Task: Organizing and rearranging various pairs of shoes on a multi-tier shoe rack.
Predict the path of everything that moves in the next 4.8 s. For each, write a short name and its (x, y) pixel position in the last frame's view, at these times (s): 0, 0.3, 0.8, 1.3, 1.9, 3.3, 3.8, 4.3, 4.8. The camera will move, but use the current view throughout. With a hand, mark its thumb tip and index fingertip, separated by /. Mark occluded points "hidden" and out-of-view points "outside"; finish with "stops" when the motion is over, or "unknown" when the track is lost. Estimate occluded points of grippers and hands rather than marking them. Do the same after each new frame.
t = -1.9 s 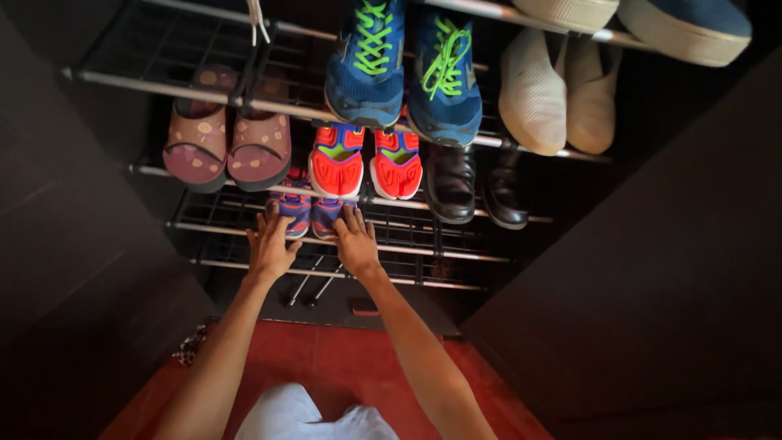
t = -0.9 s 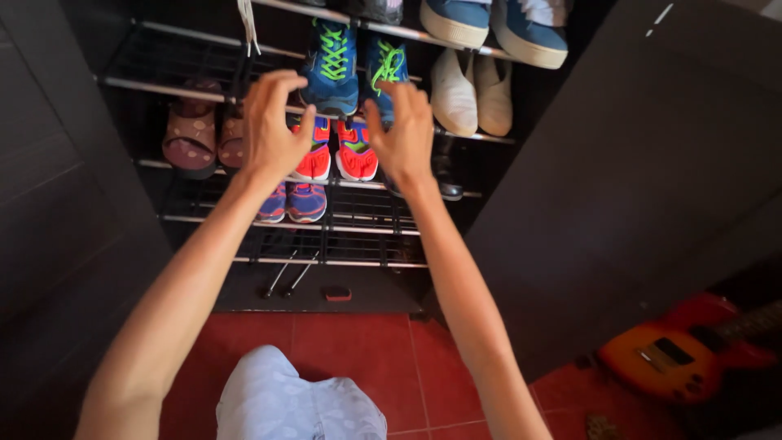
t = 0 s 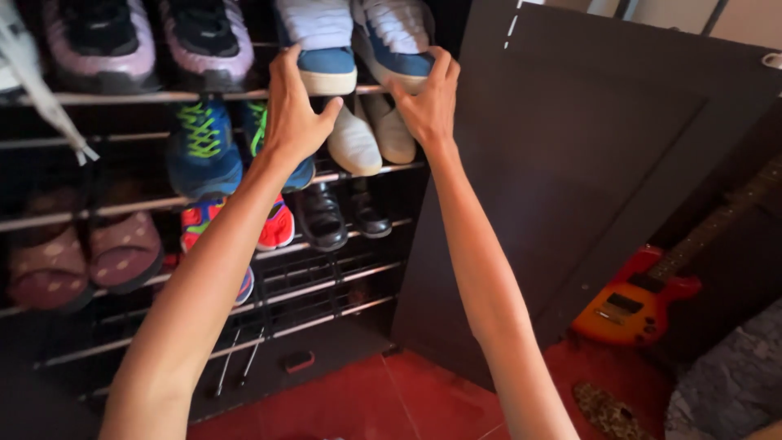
blue sneaker with wide white laces: (318, 39) (322, 42) (333, 45) (341, 47) (335, 28) (324, 28) stops
black and pink sneaker: (100, 42) (100, 42) (100, 42) (100, 42) (100, 42) (102, 27) (122, 37) (128, 36) (128, 35)
black and pink sneaker: (208, 40) (208, 40) (208, 40) (208, 40) (208, 40) (204, 23) (207, 32) (216, 29) (217, 24)
left hand: (338, 100)/(296, 42) (364, 92)/(290, 22) (360, 90)/(292, 13) (369, 82)/(304, 15) (376, 78)/(312, 9) (166, 89)/(58, 43) (181, 91)/(80, 47) (187, 91)/(83, 41) (190, 92)/(84, 35)
right hand: (390, 80)/(433, 44) (389, 82)/(436, 54) (394, 75)/(438, 53) (384, 76)/(430, 53) (381, 73)/(421, 47) (177, 84)/(237, 34) (191, 90)/(240, 39) (196, 87)/(243, 38) (197, 83)/(247, 37)

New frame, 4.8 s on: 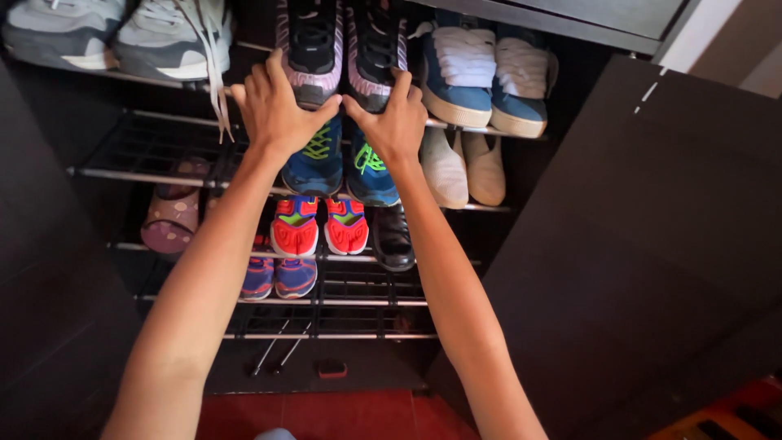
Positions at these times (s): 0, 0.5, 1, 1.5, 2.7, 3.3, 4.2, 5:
black and pink sneaker: (309, 51) (301, 52) (271, 59) stops
black and pink sneaker: (376, 54) (368, 54) (360, 52) stops
grey and white sneaker: (64, 31) (64, 31) (64, 31) (70, 14) (96, 29) (107, 43) hidden hidden
grey and white sneaker: (175, 37) (175, 37) (175, 37) (179, 21) (195, 34) (205, 46) hidden hidden
blue running shoe with green laces: (314, 156) (314, 156) (314, 156) (314, 156) (314, 156) (314, 156) (323, 152) (217, 148)
left hand: (336, 104)/(278, 46) (330, 100)/(272, 47) (268, 89)/(231, 47) (106, 83)/(44, 30) (131, 88)/(101, 43) (149, 98)/(105, 43) (328, 209)/(325, 162) (215, 198)/(219, 173)
right hand: (346, 98)/(398, 68) (344, 104)/(402, 62) (283, 70)/(321, 38) (107, 78)/(181, 27) (145, 74)/(187, 46) (148, 81)/(199, 44) (342, 184)/(371, 161) (357, 209)/(381, 180)

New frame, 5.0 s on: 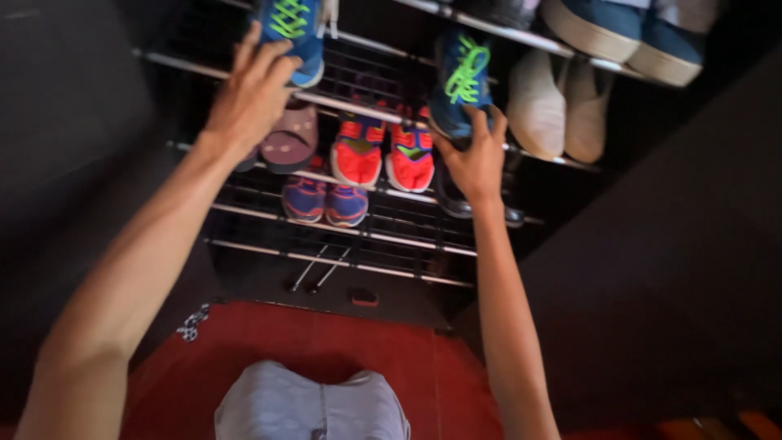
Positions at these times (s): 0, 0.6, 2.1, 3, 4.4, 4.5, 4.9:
blue running shoe with green laces: (291, 34) (191, 11) (212, 25) stops
blue running shoe with green laces: (462, 83) (454, 83) (456, 82) (309, 23) (291, 40) stops
left hand: (287, 91)/(297, 63) (194, 72)/(191, 47) (421, 138)/(442, 104) (284, 90)/(289, 58) (322, 122)/(329, 97) (350, 147)/(360, 125) (445, 205)/(456, 174)
right hand: (433, 135)/(468, 107) (427, 132)/(462, 104) (426, 138)/(458, 106) (300, 89)/(303, 54) (341, 104)/(355, 71) (373, 117)/(385, 93) (480, 179)/(495, 170)

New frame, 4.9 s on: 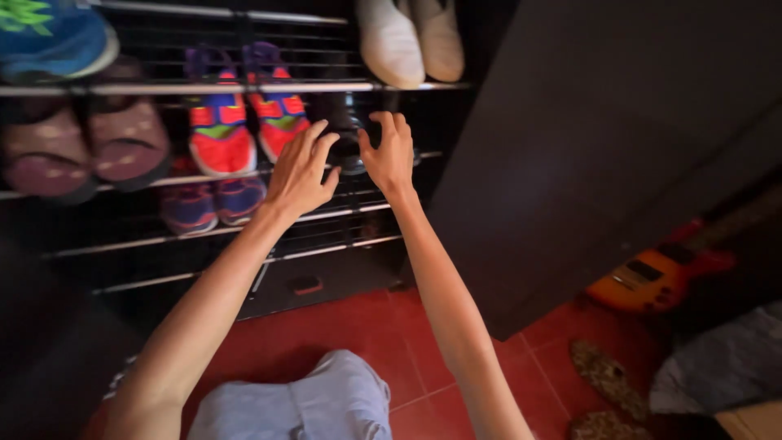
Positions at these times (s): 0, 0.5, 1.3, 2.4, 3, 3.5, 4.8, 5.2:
black leather ankle boot: (345, 137) (358, 122) (350, 120) (348, 153) (347, 161) (333, 153) (192, 37) (178, 16)
left hand: (337, 170)/(333, 133) (377, 165)/(351, 118) (373, 169)/(345, 132) (379, 232)/(340, 180) (378, 247)/(321, 203) (364, 254)/(305, 207) (250, 144)/(160, 76) (229, 103)/(149, 25)
right hand: (362, 130)/(373, 115) (377, 137)/(384, 120) (353, 148)/(367, 123) (355, 193)/(377, 160) (355, 216)/(374, 180) (341, 220)/(363, 177) (207, 86)/(241, 49) (193, 39)/(223, 7)

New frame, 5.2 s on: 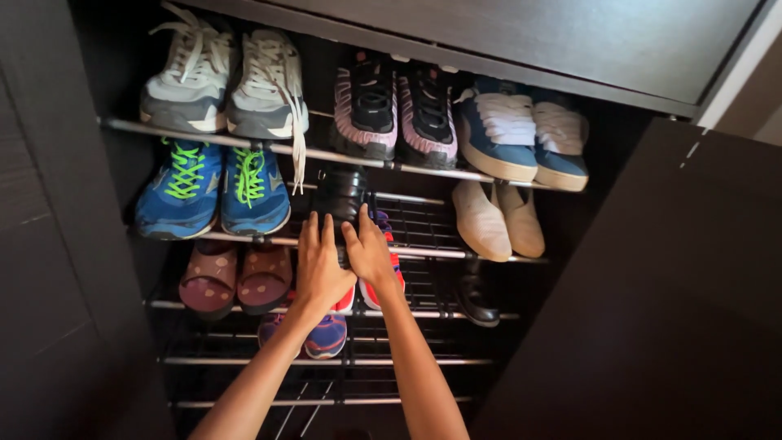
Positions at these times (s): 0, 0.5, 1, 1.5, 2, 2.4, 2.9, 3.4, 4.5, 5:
black leather ankle boot: (338, 208) (338, 204) (356, 223) stops
black leather ankle boot: (478, 295) (478, 295) (478, 295) (478, 295) (479, 302) (477, 305) (476, 337) (464, 341) (414, 241) (413, 235)
left hand: (356, 265)/(325, 214) (353, 263)/(327, 214) (426, 331)/(415, 283) (485, 346)/(478, 313) (486, 319)/(466, 299) (480, 323)/(453, 298) (477, 375)/(448, 338) (470, 411)/(438, 354) (413, 276)/(392, 246) (411, 256)/(403, 236)
right hand: (346, 223)/(367, 204) (349, 223)/(366, 205) (424, 290)/(436, 267) (489, 328)/(504, 309) (474, 316)/(494, 294) (468, 335)/(485, 314) (459, 399)/(478, 384) (451, 432)/(471, 416) (402, 299)/(416, 283) (401, 272)/(413, 256)

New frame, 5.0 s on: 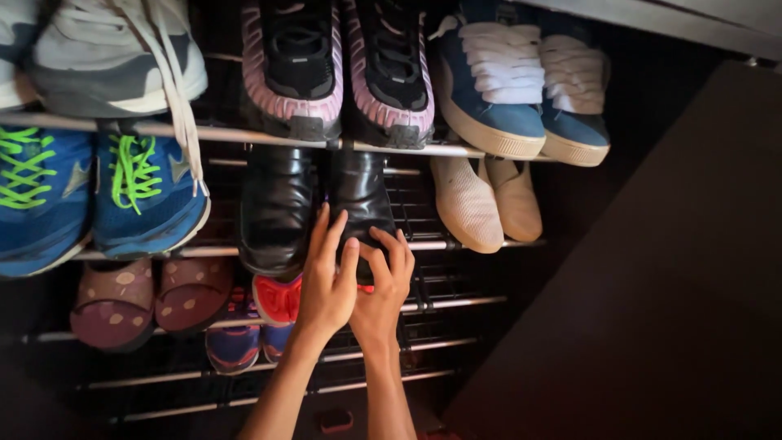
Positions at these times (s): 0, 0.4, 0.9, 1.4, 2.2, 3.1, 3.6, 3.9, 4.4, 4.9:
black leather ankle boot: (360, 205) (357, 188) (357, 198) stops
white knit slip-on shoe: (467, 205) (467, 205) (467, 205) (478, 189) (484, 214) (485, 341) (451, 337) (431, 309) (418, 253) (425, 250)
left hand: (353, 242)/(343, 212) (353, 230)/(342, 199) (427, 268)/(413, 231) (481, 227)/(460, 199) (471, 254)/(440, 224) (487, 395)/(443, 339) (452, 388)/(413, 344) (431, 353)/(402, 318) (420, 297)/(403, 265) (440, 291)/(415, 258)
right hand: (342, 264)/(356, 242) (347, 256)/(357, 230) (411, 276)/(430, 244) (468, 240)/(503, 211) (471, 267)/(503, 247) (462, 409)/(497, 397) (439, 404)/(466, 393) (418, 365)/(443, 351) (421, 298)/(425, 286) (430, 294)/(443, 275)

